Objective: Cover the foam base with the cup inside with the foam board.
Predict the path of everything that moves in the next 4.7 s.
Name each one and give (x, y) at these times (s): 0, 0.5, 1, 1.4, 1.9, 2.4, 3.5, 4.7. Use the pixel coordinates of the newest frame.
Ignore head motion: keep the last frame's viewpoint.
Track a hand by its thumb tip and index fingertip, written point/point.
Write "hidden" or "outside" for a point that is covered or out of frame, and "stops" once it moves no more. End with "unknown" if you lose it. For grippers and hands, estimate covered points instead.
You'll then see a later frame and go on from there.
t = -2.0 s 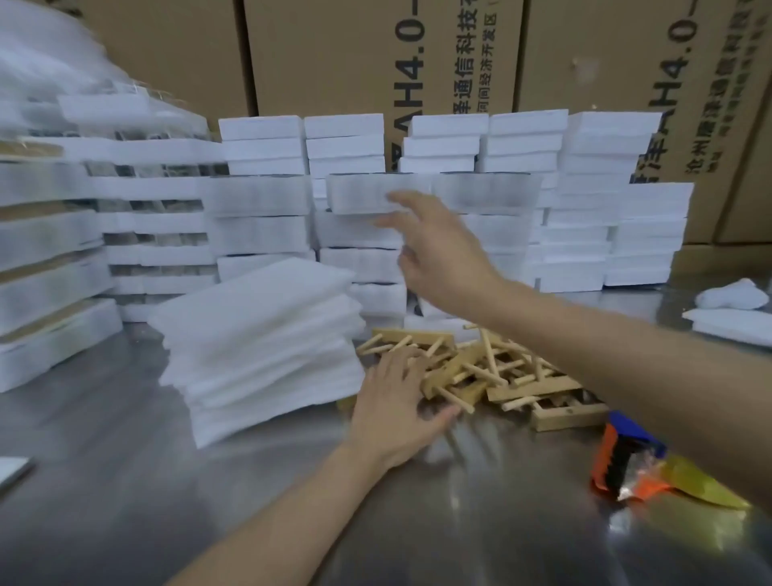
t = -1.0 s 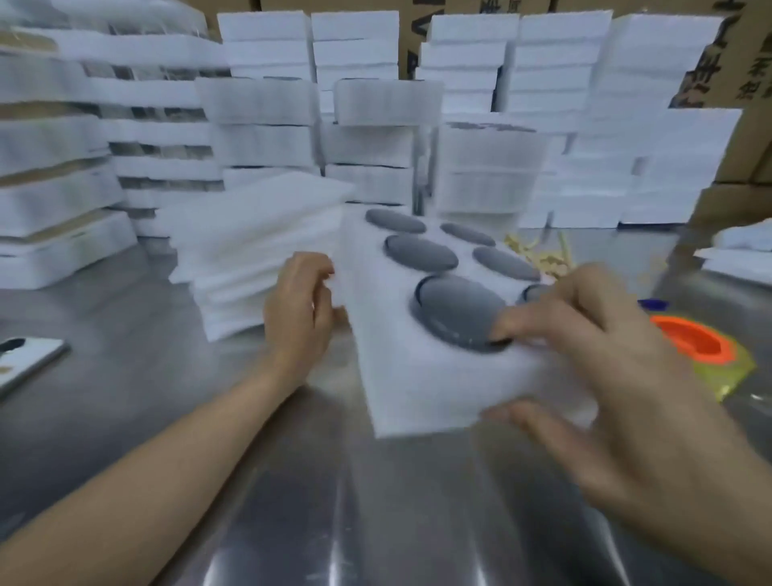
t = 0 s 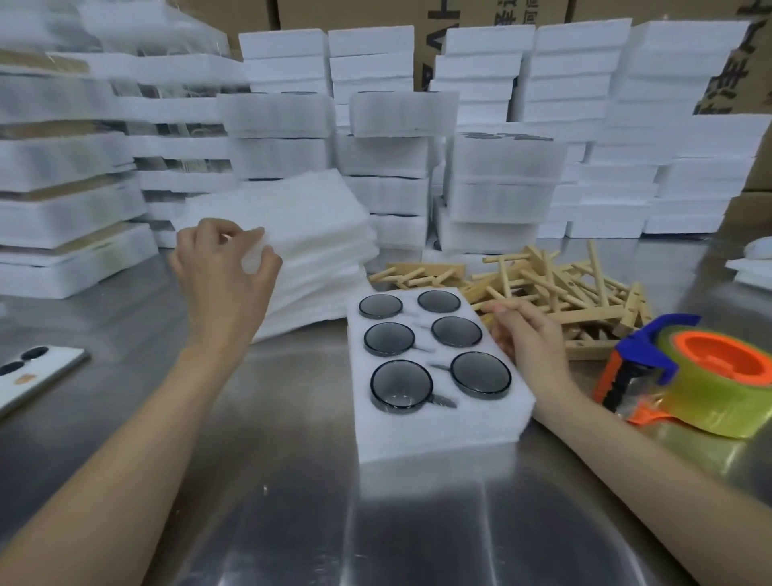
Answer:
white foam base with six cups: (432, 369) (432, 369) (433, 414) (435, 380) (440, 415) (440, 423) (438, 426) (427, 431)
white foam board: (277, 211) (430, 352) (446, 337) (500, 231) (436, 338) (436, 342) (432, 342) (414, 340)
left hand: (262, 241)/(253, 226) (389, 319)/(396, 300) (384, 306)/(390, 315) (352, 294)/(403, 300) (390, 330)/(397, 313) (339, 298)/(355, 305) (392, 314)/(406, 316) (402, 327)/(416, 311)
right hand: (495, 309)/(483, 314) (545, 262)/(500, 269) (481, 311)/(483, 291) (553, 251)/(568, 241) (493, 311)/(469, 301) (476, 330)/(469, 297) (471, 324)/(463, 293) (437, 404)/(394, 353)

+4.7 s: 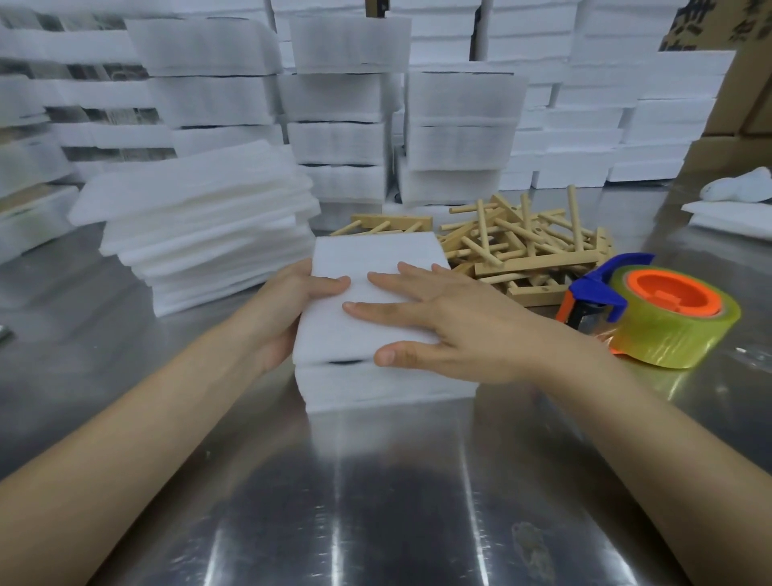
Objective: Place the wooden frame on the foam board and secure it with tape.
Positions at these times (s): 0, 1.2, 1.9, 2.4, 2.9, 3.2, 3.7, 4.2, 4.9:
wooden frame with three pegs: hidden (466, 130) (377, 282) stops
blue and orange tape dispenser: (651, 311) (651, 311) (651, 311) (651, 311) hidden hidden hidden (459, 190) (482, 167)
left hand: (353, 280)/(369, 264) (356, 281)/(354, 257) (326, 259)/(340, 255) (335, 273)/(349, 252) unknown
right hand: (382, 354)/(341, 305) (492, 149)/(493, 131) (411, 272)/(404, 276) (412, 272)/(408, 277) unknown

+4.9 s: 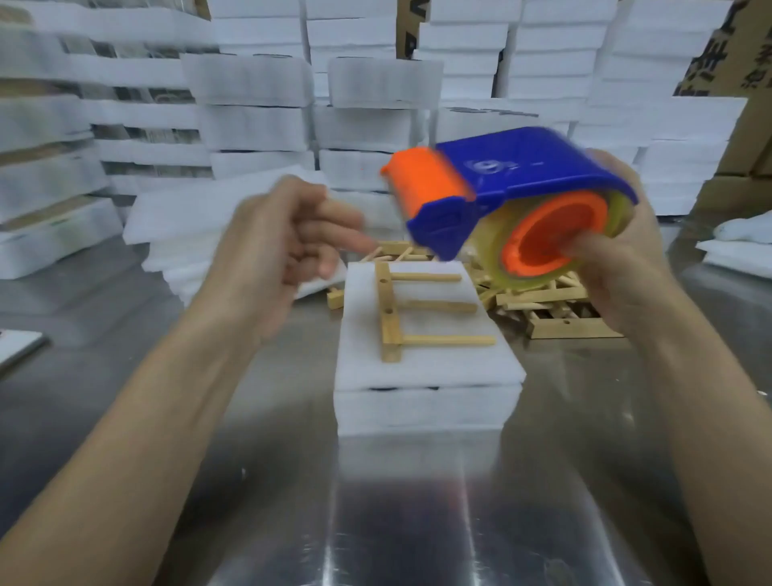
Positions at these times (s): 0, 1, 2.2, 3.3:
blue and orange tape dispenser: (513, 205) (538, 250) (521, 288) (625, 277)
left hand: (317, 190)/(357, 235) (296, 265)/(299, 284) (346, 346)/(346, 353) (420, 267)/(401, 255)
right hand: (550, 247)/(574, 159) (568, 260)/(580, 210) (554, 308)/(556, 263) (683, 291)/(673, 221)

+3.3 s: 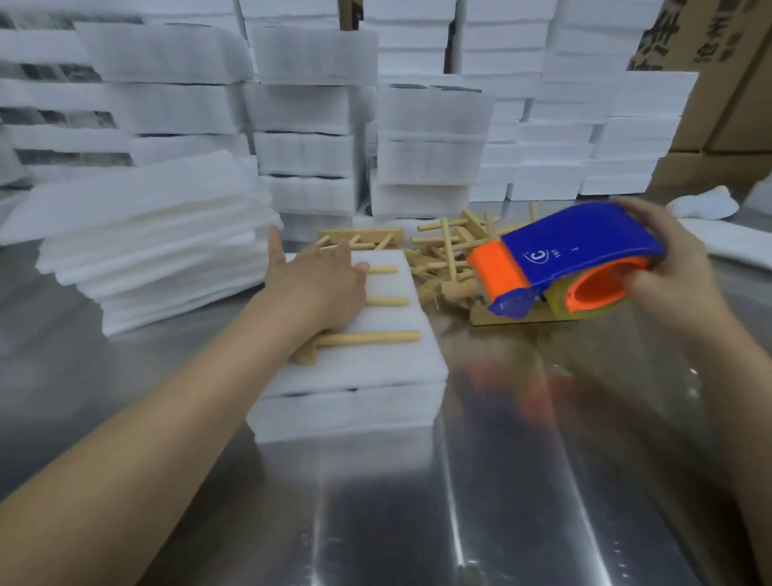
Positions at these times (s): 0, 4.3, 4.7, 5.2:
white foam base with six cups: (346, 411) hidden hidden (361, 346)
white foam board: (362, 350) hidden hidden (361, 243)
wooden frame with three pegs: (356, 320) hidden hidden (356, 218)
blue and orange tape dispenser: (569, 260) (659, 331) stops

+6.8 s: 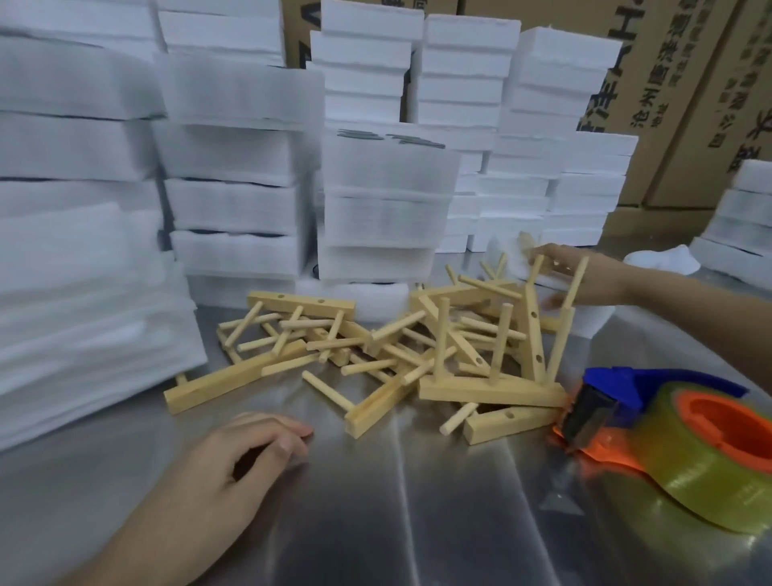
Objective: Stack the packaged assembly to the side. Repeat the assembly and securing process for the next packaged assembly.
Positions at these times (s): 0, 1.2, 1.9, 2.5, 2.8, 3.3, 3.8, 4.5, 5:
white foam base with six cups: (561, 308) (476, 278) (499, 305) stops
white foam board: (531, 263) (468, 248) (497, 271) stops
wooden frame with three pegs: (533, 251) (480, 240) (489, 250) stops
white foam base with six cups: (390, 166) (390, 166) (390, 166) (390, 166) (375, 155) hidden outside outside hidden
wooden frame with three pegs: hidden hidden hidden hidden hidden hidden hidden (327, 308) (418, 324)
left hand: (292, 434)/(320, 446) (304, 447)/(320, 455) (193, 389)/(217, 358) (207, 406)/(216, 371) (209, 402)/(219, 385) (185, 378)/(208, 373) (166, 401)/(182, 413) (173, 435)/(187, 443) (60, 345)/(99, 318)
right hand: (543, 305)/(529, 258) (479, 264)/(474, 239) (336, 410)/(315, 437) (400, 187)/(390, 119) (402, 167)/(393, 131) (424, 482)/outside (414, 424)/(369, 412) (357, 329)/(351, 318) (405, 326)/(419, 288)

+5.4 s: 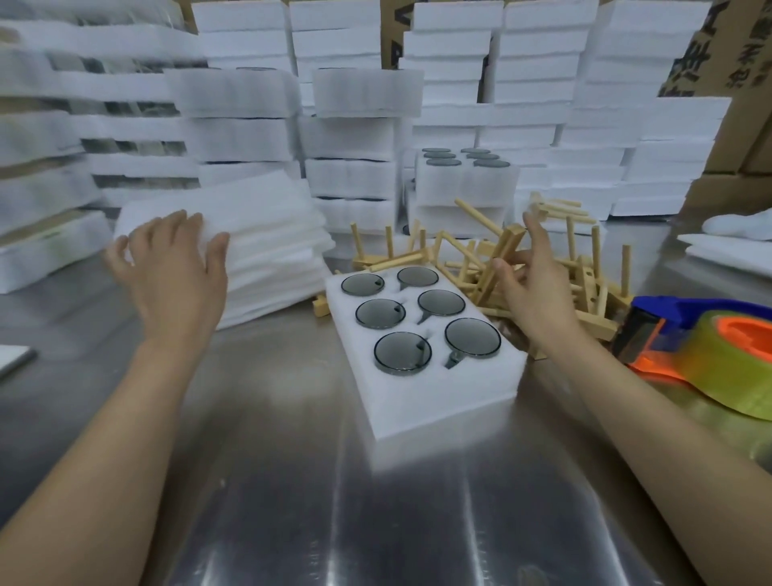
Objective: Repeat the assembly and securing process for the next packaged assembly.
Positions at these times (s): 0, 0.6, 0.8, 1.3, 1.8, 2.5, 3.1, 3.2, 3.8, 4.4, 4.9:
white foam base with six cups: (425, 344) (425, 344) (425, 344) (425, 344) (425, 344) (425, 344) (411, 412) (401, 413) (402, 415) (405, 415) (429, 421)
white foam board: (217, 205) (449, 332) (427, 315) (406, 299) (328, 187) (411, 315) (401, 330) (395, 330) (399, 330) (401, 331) (415, 337)
wooden frame with three pegs: (497, 257) (499, 254) (493, 257) (460, 271) (497, 251) (503, 263) (523, 296) (527, 303) (527, 303) (497, 301) (511, 205)
left hand: (213, 234)/(193, 221) (360, 305)/(380, 305) (337, 316)/(369, 299) (328, 298)/(355, 275) (289, 218)/(269, 189) (351, 289)/(357, 305) (352, 305)/(355, 307) (347, 309)/(355, 308) (349, 307)/(364, 300) (361, 306)/(367, 295) (370, 307)/(364, 297)
right hand: (497, 258)/(529, 209) (514, 246)/(543, 205) (519, 235)/(504, 220) (498, 309)/(464, 272) (470, 280)/(489, 257) (516, 239)/(517, 211) (435, 328)/(435, 293) (432, 332)/(428, 294) (441, 323)/(429, 288) (507, 285)/(502, 264) (507, 214)/(512, 193)

